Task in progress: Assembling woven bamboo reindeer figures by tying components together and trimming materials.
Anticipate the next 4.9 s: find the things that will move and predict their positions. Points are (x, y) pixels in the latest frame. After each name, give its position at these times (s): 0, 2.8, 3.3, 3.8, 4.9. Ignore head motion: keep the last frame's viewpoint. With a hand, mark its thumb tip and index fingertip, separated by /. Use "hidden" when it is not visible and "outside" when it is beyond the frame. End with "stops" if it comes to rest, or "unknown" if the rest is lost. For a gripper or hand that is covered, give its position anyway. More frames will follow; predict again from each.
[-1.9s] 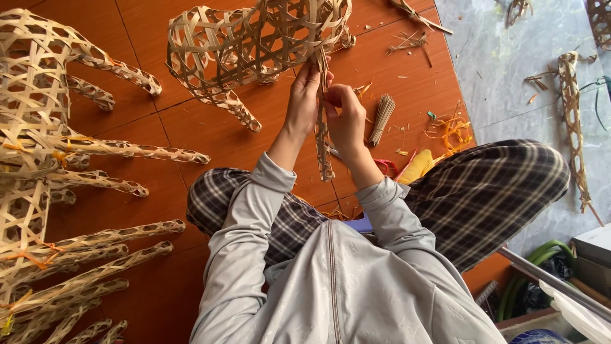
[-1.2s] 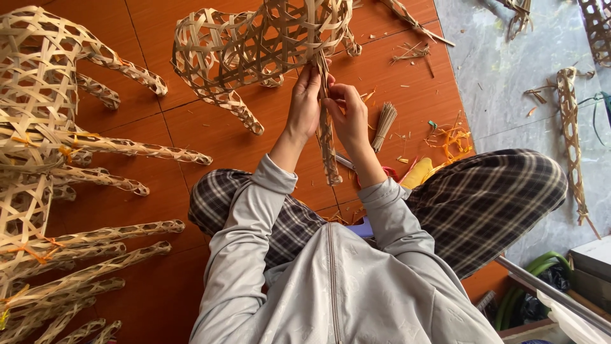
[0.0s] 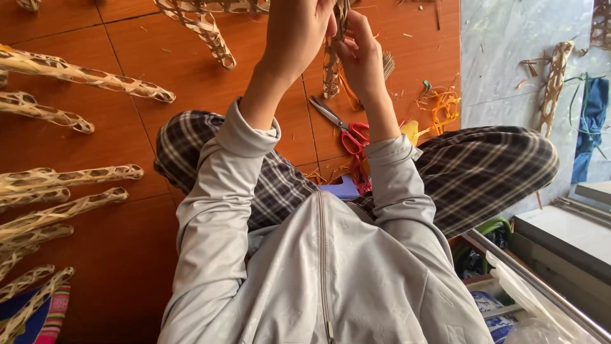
woven bamboo reindeer figure: (243, 5) (438, 38) (427, 31) outside outside
left hand: outside/(329, 11) (291, 13)/(279, 28) outside/(288, 22) (300, 8)/(318, 4) (322, 0)/outside
right hand: (338, 40)/(341, 12) (426, 69)/(437, 54) unknown

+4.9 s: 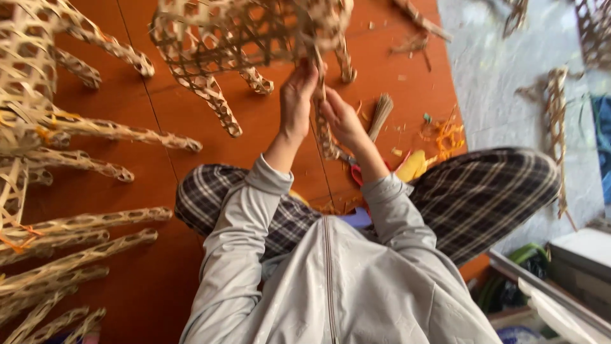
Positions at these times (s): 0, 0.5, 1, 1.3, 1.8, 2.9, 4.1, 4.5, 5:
woven bamboo reindeer figure: (267, 33) (254, 80) (243, 28) (254, 25) (301, 43) (335, 64) (338, 62) (344, 56) (338, 57)
orange tying string: (359, 108) (359, 108) (367, 92) (393, 63) (335, 117) (336, 115) (352, 127) (385, 128) (398, 117)
left hand: (314, 70)/(323, 65) (304, 74)/(304, 92) (300, 68)/(310, 58) (298, 72)/(308, 66) (309, 93)/(319, 94) (331, 109)/(340, 97) (351, 111)/(351, 110) (343, 105)/(341, 104) (340, 103)/(335, 97)
right hand: (324, 103)/(320, 88) (378, 138)/(379, 137) (354, 102)/(358, 107) (377, 79)/(375, 80) (351, 103)/(350, 95) (351, 110)/(345, 106) (357, 108)/(356, 98) (353, 105)/(353, 99) (338, 106)/(340, 90)

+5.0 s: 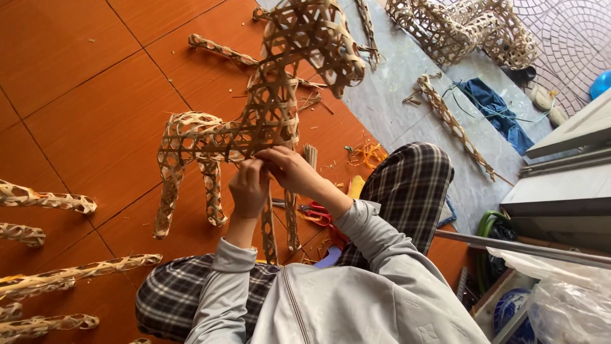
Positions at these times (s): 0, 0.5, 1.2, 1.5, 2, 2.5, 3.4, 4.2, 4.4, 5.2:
woven bamboo reindeer figure: (248, 134) (245, 137) (252, 139) (249, 133) (251, 133) (246, 132) (250, 131) (239, 143) (210, 135) (199, 120)
red-handled scissors: (305, 209) (305, 209) (305, 209) (305, 209) (305, 209) (305, 209) (305, 209) (305, 209) (305, 209) (320, 207)
orange tying string: (264, 162) (277, 218) (208, 208) (256, 209) (258, 176) (298, 142) (296, 193) (268, 213) (251, 187) (251, 187)
left hand: (269, 165)/(262, 162) (247, 171)/(246, 170) (238, 170)/(241, 183) (243, 173)/(238, 175) (248, 177)/(246, 168) (248, 168)/(248, 162) (263, 170)/(260, 163) (266, 172)/(268, 174) (240, 161)/(243, 166) (232, 157)/(235, 159)
right hand: (265, 168)/(260, 156) (264, 173)/(257, 164) (248, 176)/(250, 175) (247, 183)/(251, 172) (248, 180)/(241, 168) (261, 183)/(251, 172) (270, 163)/(269, 166) (275, 231)/(274, 218) (272, 197)/(262, 190) (320, 207)/(326, 199)

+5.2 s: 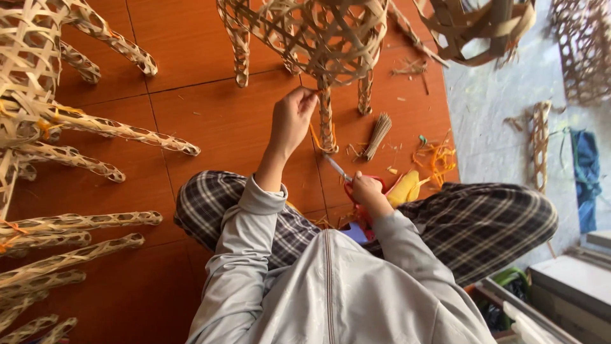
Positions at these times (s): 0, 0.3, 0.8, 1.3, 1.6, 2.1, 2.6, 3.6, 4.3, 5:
woven bamboo reindeer figure: (320, 38) (314, 42) (323, 39) (329, 51) (329, 51) (319, 68) (324, 68) (301, 49) (300, 47) (264, 80)
red-handled scissors: (349, 181) (363, 191) (355, 143) (355, 166) (333, 191) stops
orange tying string: (314, 134) (313, 141) (317, 143) (309, 137) (325, 202) (400, 150) (400, 150) hidden hidden hidden
left hand: (315, 93)/(314, 97) (314, 99)/(314, 103) (316, 102)/(319, 107) (300, 93)/(299, 97) (323, 129)/(319, 132) (300, 115)/(285, 104) unknown
right hand: (350, 181)/(359, 176) (377, 208)/(377, 197) (356, 154)/(362, 160) (356, 164)/(357, 168) (353, 176)/(357, 178) (339, 142)/(332, 139) (346, 104)/(351, 99) (344, 96)/(350, 91) (342, 102)/(345, 102) (332, 131)/(338, 123)

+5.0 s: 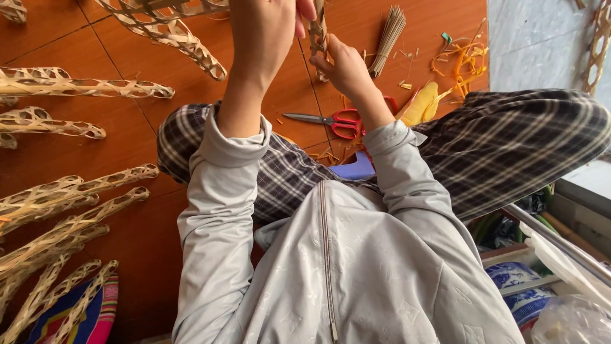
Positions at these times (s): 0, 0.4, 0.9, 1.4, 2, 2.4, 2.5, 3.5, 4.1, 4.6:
woven bamboo reindeer figure: (196, 10) (196, 9) (194, 1) outside outside outside outside outside outside outside
bundle of thin bamboo sticks: (387, 41) (387, 41) (387, 41) (389, 41) (377, 61) (380, 61) (388, 56) (395, 57) stops
single thin bamboo stick: hidden hidden hidden hidden hidden hidden hidden (441, 6) (331, 47) (320, 39)
left hand: outside/(305, 8) outside/(305, 11) outside/(297, 24) outside outside outside outside outside (287, 8)/(299, 12) (284, 10)/(295, 17)
right hand: (314, 59)/(320, 46) (306, 75)/(318, 45) (317, 89)/(332, 63) (378, 64)/(377, 63) (389, 22)/(393, 20) (397, 30)/(402, 31) (400, 32)/(405, 37) (448, 29)/(445, 28) (337, 68)/(329, 51) (327, 64)/(316, 55)

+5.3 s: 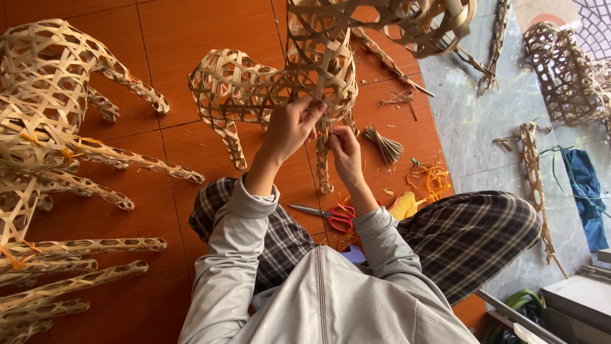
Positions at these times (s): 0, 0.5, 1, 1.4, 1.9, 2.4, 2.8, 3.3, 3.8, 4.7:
woven bamboo reindeer figure: (286, 88) (283, 91) (283, 94) (282, 92) (289, 88) (286, 87) (285, 87) (289, 91) (280, 88) (319, 136)
left hand: (326, 110)/(326, 113) (318, 106)/(319, 121) (318, 109)/(315, 123) (317, 109)/(317, 119) (326, 106)/(322, 115) (324, 101)/(323, 115) (323, 96)/(317, 119) (325, 102)/(319, 123) (316, 102)/(315, 108) (319, 118)/(318, 128)
right hand: (331, 134)/(330, 131) (328, 133)/(327, 130) (330, 134)/(335, 129) (329, 139)/(330, 136) (333, 140)/(336, 137) (334, 147)/(335, 142) (333, 147)/(335, 143) (334, 139)/(342, 137) (332, 130)/(337, 123) (357, 189)/(365, 191)

